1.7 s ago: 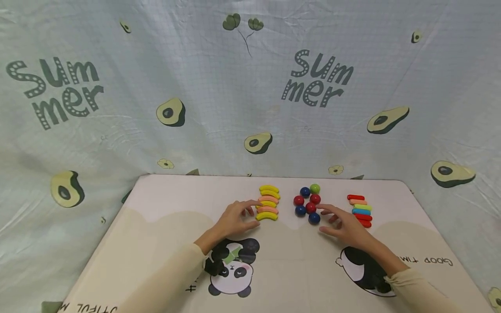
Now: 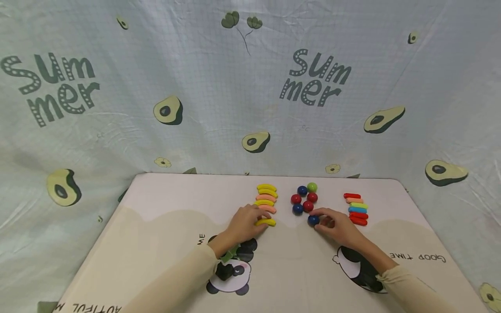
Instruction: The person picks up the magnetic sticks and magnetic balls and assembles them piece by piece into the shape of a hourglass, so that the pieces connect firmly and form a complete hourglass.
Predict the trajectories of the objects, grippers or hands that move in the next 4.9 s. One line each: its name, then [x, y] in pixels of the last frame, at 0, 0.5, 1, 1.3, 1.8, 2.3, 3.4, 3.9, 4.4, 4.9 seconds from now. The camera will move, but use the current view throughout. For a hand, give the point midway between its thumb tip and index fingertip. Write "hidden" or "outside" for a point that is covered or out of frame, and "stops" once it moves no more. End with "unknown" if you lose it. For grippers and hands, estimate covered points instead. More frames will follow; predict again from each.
yellow curved magnetic stick: [265, 222] [270, 223] [276, 224] [279, 224] [282, 226] [281, 227] [282, 228] [268, 228] [248, 227] [238, 229]
blue magnetic ball: [313, 221] [312, 222] [306, 227] [301, 227] [296, 228] [296, 228] [296, 228] [283, 228] [262, 225] [252, 226]
left hand: [266, 222] [269, 224] [275, 225] [278, 225] [281, 227] [281, 228] [281, 229] [268, 229] [248, 228] [238, 229]
right hand: [310, 222] [309, 223] [302, 227] [298, 228] [293, 229] [293, 229] [293, 229] [294, 227] [290, 225] [278, 220]

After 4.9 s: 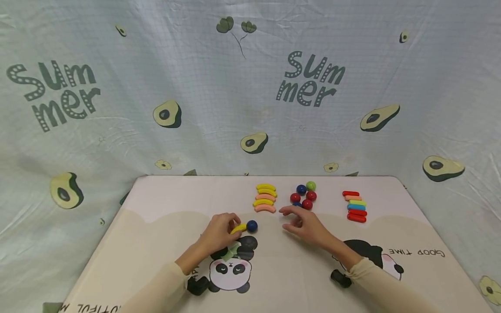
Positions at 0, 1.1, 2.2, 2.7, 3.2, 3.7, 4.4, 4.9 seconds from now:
yellow curved magnetic stick: [238, 229] [236, 229] [234, 241] [234, 241] [236, 239] [241, 239] [245, 240] [245, 242]
pink curved magnetic stick: [265, 208] [265, 208] [283, 228] [283, 228] [285, 225] [290, 222] [280, 224] [273, 227]
left hand: [238, 228] [247, 225] [247, 226] [248, 226] [249, 225] [254, 223] stops
right hand: [278, 219] [264, 210] [282, 229] [276, 227] [277, 225] [282, 222] [273, 223] [266, 225]

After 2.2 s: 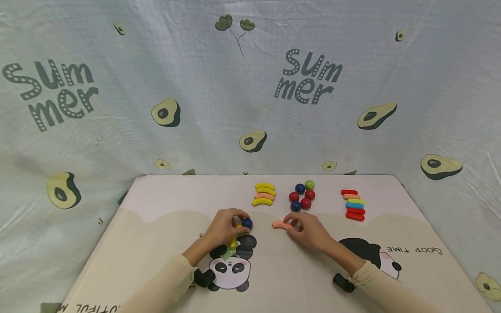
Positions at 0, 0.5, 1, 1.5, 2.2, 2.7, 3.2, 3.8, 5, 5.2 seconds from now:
yellow curved magnetic stick: [234, 239] [234, 239] [235, 238] [241, 237] [245, 238] [245, 240] [246, 240] [244, 238] stops
blue magnetic ball: [247, 224] [248, 225] [249, 223] [254, 220] [256, 222] [256, 224] [256, 224] [253, 221] stops
pink curved magnetic stick: [283, 225] [283, 226] [284, 222] [289, 220] [280, 222] [272, 225] [272, 224] [269, 221] stops
right hand: [281, 227] [276, 225] [276, 223] [282, 219] [273, 220] [266, 223] [266, 223] [276, 217] [291, 207] [290, 208]

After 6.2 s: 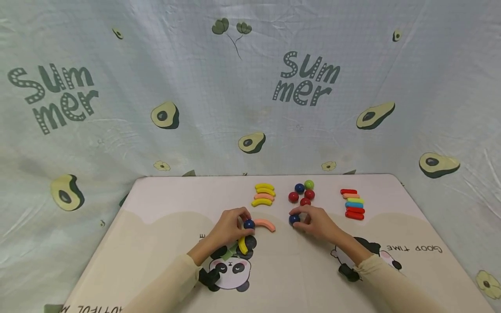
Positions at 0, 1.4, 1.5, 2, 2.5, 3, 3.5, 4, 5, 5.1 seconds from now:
yellow curved magnetic stick: [242, 243] [242, 245] [242, 245] [251, 249] [255, 252] [256, 254] [255, 255] [255, 258] [248, 261] [248, 261]
blue magnetic ball: [249, 225] hidden hidden hidden hidden hidden hidden [246, 243] [237, 246] [237, 246]
pink curved magnetic stick: [265, 223] [267, 223] [266, 223] [262, 220] [261, 221] [262, 222] [261, 223] [254, 224] [245, 226] [245, 226]
blue magnetic ball: [294, 220] [294, 226] [294, 226] [294, 226] [285, 223] [277, 224] [275, 225] [268, 224] [258, 224] [258, 224]
left hand: [249, 225] [267, 226] [268, 225] [265, 220] [264, 220] [263, 222] [264, 223] [257, 223] stops
right hand: [288, 220] [290, 228] [290, 228] [290, 227] [281, 223] [273, 224] stops

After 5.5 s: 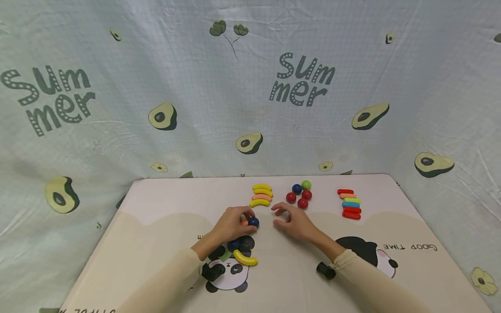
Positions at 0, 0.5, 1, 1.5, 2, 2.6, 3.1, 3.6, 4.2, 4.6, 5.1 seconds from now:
yellow curved magnetic stick: [244, 260] [244, 260] [243, 260] [242, 261] [243, 262] [248, 263] [251, 263] [251, 263] [258, 262] [264, 263] [268, 263]
blue magnetic ball: [233, 245] [232, 247] [232, 247] [231, 247] [232, 247] [236, 249] [238, 248] [238, 248] [243, 251] [248, 254] [252, 254]
pink curved magnetic stick: [242, 224] [239, 225] [239, 225] [238, 226] [239, 226] [241, 230] [242, 231] [241, 232] [242, 238] [245, 240] [247, 241]
yellow curved magnetic stick: [260, 202] [260, 202] [259, 202] [265, 210] [280, 221] [286, 223] [285, 222] [285, 223] [291, 220] [292, 221] [284, 225]
right hand: [270, 216] [262, 204] [261, 205] [269, 213] [285, 223] [288, 224] [280, 223] [279, 223] [285, 221] [285, 220] [277, 223]

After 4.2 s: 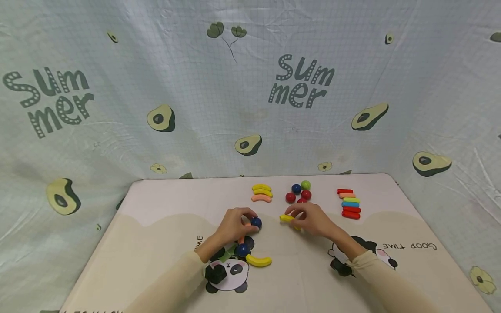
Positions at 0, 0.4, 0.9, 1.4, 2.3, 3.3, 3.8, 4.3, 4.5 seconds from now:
yellow curved magnetic stick: [258, 262] [264, 262] [269, 262] [271, 262] [272, 262] [275, 261] [273, 250] [272, 246] [273, 245]
blue magnetic ball: [243, 250] [248, 254] [252, 254] [254, 254] [255, 255] [257, 255] [256, 249] stops
blue magnetic ball: [256, 223] [257, 224] [257, 224] [258, 225] [258, 226] [258, 226] [250, 221] stops
yellow curved magnetic stick: [290, 219] [292, 221] [284, 224] [276, 225] [274, 228] [273, 227] [266, 219] [263, 216] [263, 216]
right hand: [284, 220] [285, 219] [277, 222] [269, 224] [269, 227] [271, 226] [283, 220] [293, 213] [297, 207]

